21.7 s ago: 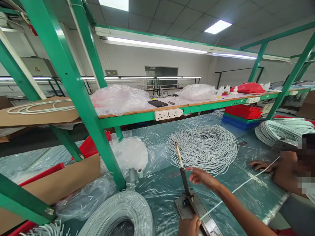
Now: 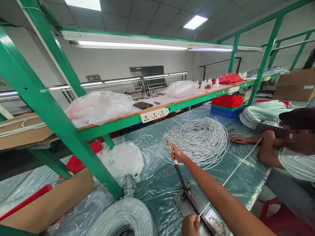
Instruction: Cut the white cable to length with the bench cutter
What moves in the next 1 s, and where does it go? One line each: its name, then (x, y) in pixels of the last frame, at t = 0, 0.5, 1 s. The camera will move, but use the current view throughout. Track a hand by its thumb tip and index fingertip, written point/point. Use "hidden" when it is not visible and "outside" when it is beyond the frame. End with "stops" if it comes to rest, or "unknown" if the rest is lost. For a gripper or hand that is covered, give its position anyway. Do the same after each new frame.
bench cutter lever with blade: (177, 168) (198, 186) hidden
left hand: (196, 215)/(200, 221) (200, 208)/(197, 218) (198, 206)/(196, 217)
right hand: (174, 143)/(169, 149) (204, 179)/(200, 183) unknown

